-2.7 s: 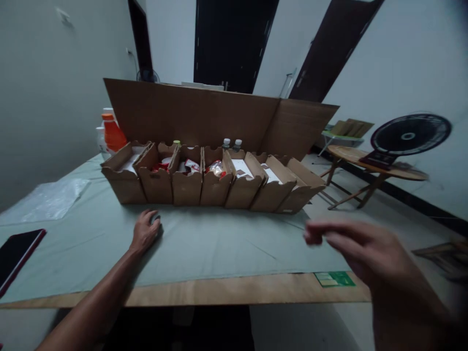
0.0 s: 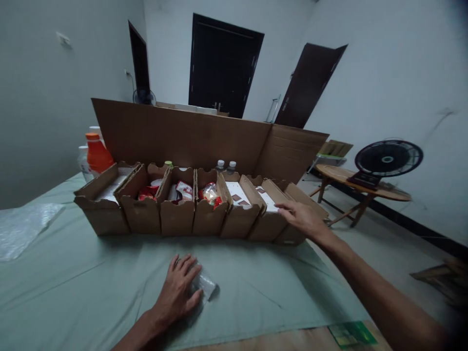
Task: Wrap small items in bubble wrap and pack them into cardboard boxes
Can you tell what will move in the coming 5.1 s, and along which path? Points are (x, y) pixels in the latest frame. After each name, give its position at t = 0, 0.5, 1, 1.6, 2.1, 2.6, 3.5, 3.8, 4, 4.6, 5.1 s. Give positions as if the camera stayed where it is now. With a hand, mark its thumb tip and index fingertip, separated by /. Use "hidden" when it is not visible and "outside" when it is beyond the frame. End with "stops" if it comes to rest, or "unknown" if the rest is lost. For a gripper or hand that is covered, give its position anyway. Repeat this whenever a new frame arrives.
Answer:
small bubble wrap piece: (204, 286) (201, 287) (194, 293) (201, 291) hidden hidden hidden hidden hidden hidden hidden
small bubble wrap piece: (271, 207) (274, 207) (278, 206) (199, 274) (202, 279) (204, 282) (203, 294) (206, 293) (207, 292) (199, 293) (202, 311)
bubble wrap piece: hidden hidden hidden hidden hidden hidden hidden hidden hidden (220, 184) (202, 273)
left hand: (197, 288)/(203, 269) (185, 288)/(200, 262) (184, 277)/(192, 265) (194, 286)/(202, 273) (203, 297)/(205, 265) (203, 287)/(199, 269) (195, 282)/(203, 259) (193, 282)/(201, 255) (195, 281)/(202, 256) (191, 276)/(179, 246) (194, 269)/(197, 259)

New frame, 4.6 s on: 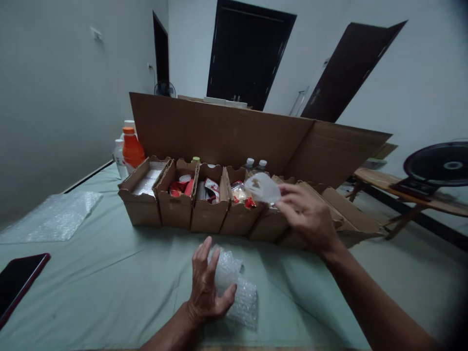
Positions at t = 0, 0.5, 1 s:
small bubble wrap piece: (243, 301) (241, 318) hidden
bubble wrap piece: (263, 188) (237, 277) (236, 271)
left hand: (229, 280)/(219, 250) (229, 272)/(231, 262) (230, 276)/(228, 274)
right hand: (272, 203)/(268, 210) (239, 226)/(233, 228) (217, 196)/(219, 194)

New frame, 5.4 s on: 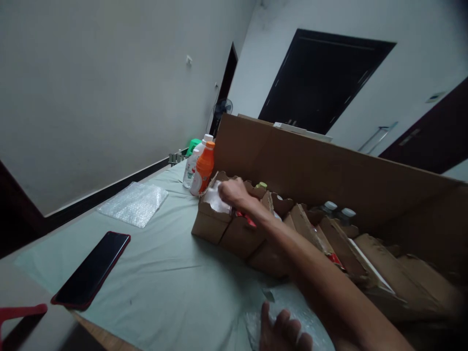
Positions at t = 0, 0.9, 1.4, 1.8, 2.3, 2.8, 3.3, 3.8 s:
open cardboard bin: (435, 292) (435, 292) (435, 292) (435, 292) (435, 292) (435, 292) (435, 292) outside
bunch of bubble wrap pieces: (285, 312) outside (255, 298) (169, 211) (172, 214) (163, 219) stops
left hand: outside/(310, 337) outside/(280, 320) (237, 319)/(239, 274) (157, 223)/(155, 199) (152, 221)/(154, 196) (155, 233)/(157, 210) outside/(266, 332) outside/(268, 336)
right hand: (218, 191)/(221, 192) outside (270, 340)/(260, 325) (179, 236)/(175, 229) (182, 252)/(181, 232) (222, 302)/(215, 284) outside outside

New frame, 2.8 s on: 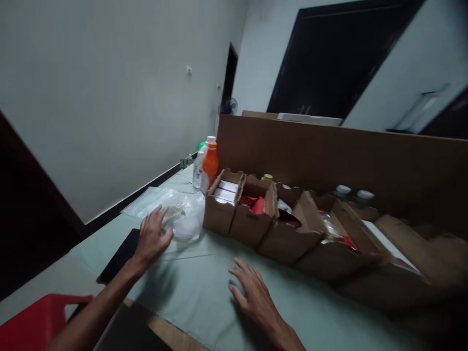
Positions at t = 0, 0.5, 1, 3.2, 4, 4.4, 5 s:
open cardboard bin: (442, 268) (442, 268) outside outside stops
long bubble wrap strip: hidden hidden hidden (218, 275) outside outside (296, 347)
left hand: (168, 227)/(168, 208) (275, 334)/(280, 315) (273, 335)/(282, 319) (232, 331)/(236, 329) (263, 349)/(236, 280) outside/(254, 350) (245, 295)/(244, 267)
right hand: (233, 285)/(226, 271) outside outside outside/(267, 336) outside outside outside/(352, 327)

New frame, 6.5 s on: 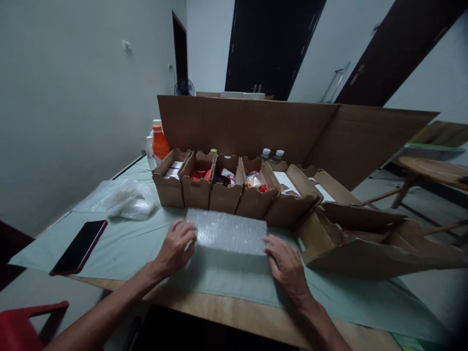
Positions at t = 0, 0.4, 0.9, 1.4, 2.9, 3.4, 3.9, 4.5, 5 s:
long bubble wrap strip: (228, 233) (230, 253) (222, 251) (230, 254) (226, 257) (223, 253) (225, 257) stops
left hand: (190, 242)/(196, 243) (216, 262)/(218, 236) (224, 264)/(222, 242) (220, 267)/(219, 243) (214, 268)/(218, 262) (208, 282)/(210, 254) (209, 273)/(212, 256) (212, 277)/(215, 261) (212, 273)/(217, 262)
right hand: (271, 254)/(262, 250) (249, 255)/(243, 239) (224, 257)/(222, 239) (261, 258)/(266, 249) (229, 272)/(226, 248) (225, 276)/(219, 274) (234, 274)/(230, 266) (235, 289)/(225, 282) (236, 285)/(231, 274)

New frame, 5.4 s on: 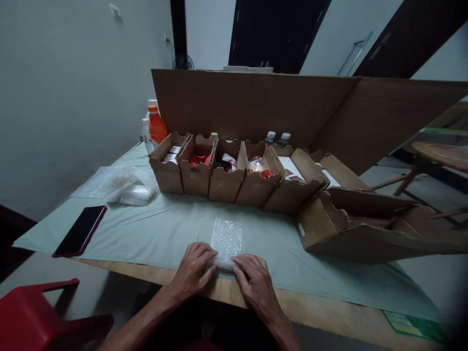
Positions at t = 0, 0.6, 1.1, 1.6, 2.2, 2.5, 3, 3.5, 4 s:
long bubble wrap strip: (225, 245) (228, 244) (229, 247) (230, 247) (222, 266) (219, 262) (226, 267) (235, 282) (246, 292)
left hand: (213, 265)/(218, 254) (216, 268)/(220, 250) (218, 252)/(220, 246) (214, 253)/(209, 239) (229, 267)/(227, 256) (226, 271)/(225, 256) (235, 282)/(238, 278) (243, 302)/(243, 296) (247, 312)/(244, 306)
right hand: (235, 264)/(229, 260) (234, 264)/(228, 258) (236, 268)/(230, 257) (236, 254)/(232, 250) (231, 262)/(229, 254) (225, 268)/(220, 260) (237, 274)/(235, 254) (238, 291)/(233, 262) (254, 297)/(253, 292)

